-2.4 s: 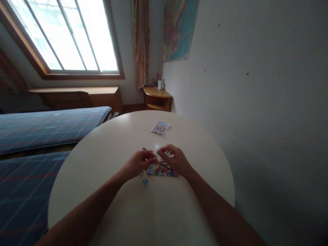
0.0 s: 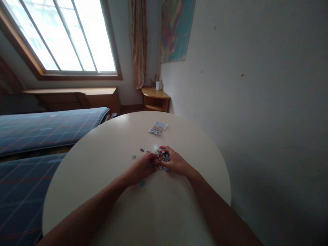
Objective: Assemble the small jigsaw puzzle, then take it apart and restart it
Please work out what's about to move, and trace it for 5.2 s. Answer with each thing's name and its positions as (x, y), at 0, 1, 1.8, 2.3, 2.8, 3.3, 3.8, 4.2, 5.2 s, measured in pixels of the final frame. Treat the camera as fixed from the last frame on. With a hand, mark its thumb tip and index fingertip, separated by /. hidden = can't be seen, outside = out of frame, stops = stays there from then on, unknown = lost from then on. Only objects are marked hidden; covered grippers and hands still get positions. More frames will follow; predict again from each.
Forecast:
small colorful jigsaw puzzle pieces: (160, 160) (153, 162) (154, 161) (159, 163) (160, 164) (160, 164) (155, 157) (155, 155) (158, 164)
left hand: (155, 169)/(157, 159) (146, 170)/(151, 159) (142, 167)/(145, 161) (145, 167)/(147, 161) (145, 168)/(149, 162) (146, 165)/(149, 161) (143, 167)/(142, 162) (143, 170)/(144, 168) (154, 166)/(156, 157)
right hand: (158, 163)/(159, 147) (154, 170)/(153, 155) (164, 157)/(158, 151) (163, 149)/(164, 148) (164, 149)/(162, 147) (166, 150)/(162, 147) (151, 169)/(148, 163) (147, 170)/(146, 166) (157, 168)/(155, 156)

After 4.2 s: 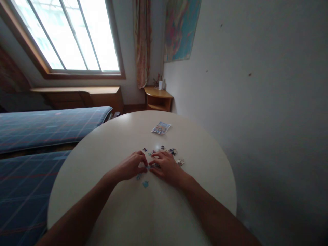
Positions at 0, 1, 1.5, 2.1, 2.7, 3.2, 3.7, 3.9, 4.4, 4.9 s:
small colorful jigsaw puzzle pieces: (158, 154) (161, 164) (164, 161) (165, 161) (167, 160) (167, 159) (162, 159) stops
left hand: (146, 170)/(147, 167) (158, 166)/(160, 157) (152, 155)/(153, 153) (158, 163)/(160, 159) (161, 165)/(162, 164) (164, 160)/(163, 153) (157, 153)/(157, 155) (157, 154)/(157, 154) (157, 154)/(158, 154) (156, 160)/(156, 157)
right hand: (150, 170)/(149, 166) (160, 168)/(158, 156) (164, 167)/(163, 155) (171, 169)/(170, 157) (175, 154)/(173, 150) (169, 160)/(165, 151) (164, 160)/(157, 149) (162, 159)/(157, 152) (161, 155)/(159, 152) (163, 160)/(164, 153)

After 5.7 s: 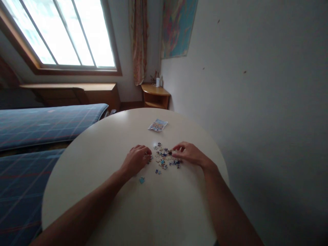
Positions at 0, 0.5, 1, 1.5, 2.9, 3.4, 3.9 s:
small colorful jigsaw puzzle pieces: (162, 158) (163, 157) (163, 157) (159, 157) (154, 157) (149, 156) (140, 162)
left hand: (150, 157)/(151, 156) (155, 163)/(155, 164) (154, 160)/(156, 157) (150, 153)/(151, 151) (141, 155)/(148, 145) (143, 153)/(148, 148) (144, 170)/(141, 144)
right hand: (172, 156)/(173, 151) (173, 157)/(174, 156) (173, 152)/(171, 149) (164, 157)/(166, 156) (158, 168)/(158, 147) (151, 162)/(154, 145) (137, 189)/(140, 152)

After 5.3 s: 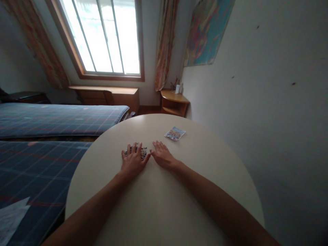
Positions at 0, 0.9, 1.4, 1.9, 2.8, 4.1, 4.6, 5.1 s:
small colorful jigsaw puzzle pieces: (137, 152) (134, 154) (134, 154) (134, 154) (135, 149) (164, 163) stops
left hand: (149, 155)/(141, 144) (153, 157)/(156, 148) (169, 159)/(173, 152) (169, 162)/(170, 152) (147, 147)/(139, 142) (162, 169)/(161, 163) (159, 167)/(157, 163) (153, 170)/(154, 169)
right hand: (150, 149)/(152, 142) (174, 141)/(169, 139) (177, 146)/(177, 140) (171, 159)/(173, 149) unknown

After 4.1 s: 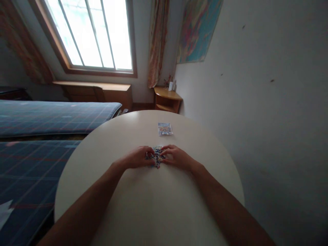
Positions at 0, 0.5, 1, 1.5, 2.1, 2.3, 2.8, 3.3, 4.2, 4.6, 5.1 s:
left hand: (154, 162)/(153, 157) (151, 160)/(150, 157) (146, 164)/(147, 163) (146, 153)/(146, 154) (142, 155)/(143, 153) (142, 155)/(142, 155) (139, 152)/(141, 152) (142, 151)/(143, 149) (150, 151)/(149, 151) (150, 151)/(149, 149) (146, 148)/(149, 148)
right hand: (162, 162)/(160, 157) (165, 159)/(163, 155) (162, 159)/(161, 157) (164, 154)/(161, 154) (167, 152)/(164, 149) (166, 154)/(162, 150) (167, 153)/(167, 152) (171, 150)/(172, 150) (164, 157)/(163, 155) (163, 154)/(164, 155) (161, 152)/(157, 148)

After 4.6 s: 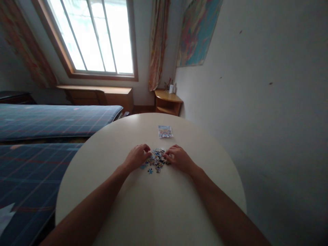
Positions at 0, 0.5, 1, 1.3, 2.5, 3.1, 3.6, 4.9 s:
left hand: (150, 153)/(150, 152) (147, 150)/(149, 150) (157, 160)/(154, 154) (153, 159)/(153, 158) (149, 152)/(150, 152) (146, 149)/(147, 148) (144, 150)/(145, 149) (157, 157)/(158, 153)
right hand: (164, 156)/(165, 158) (161, 155)/(157, 150) (164, 151)/(163, 151) (167, 150)/(166, 149) (158, 159)/(156, 155) (156, 161)/(154, 159) (159, 157)/(160, 156) (162, 155)/(159, 151)

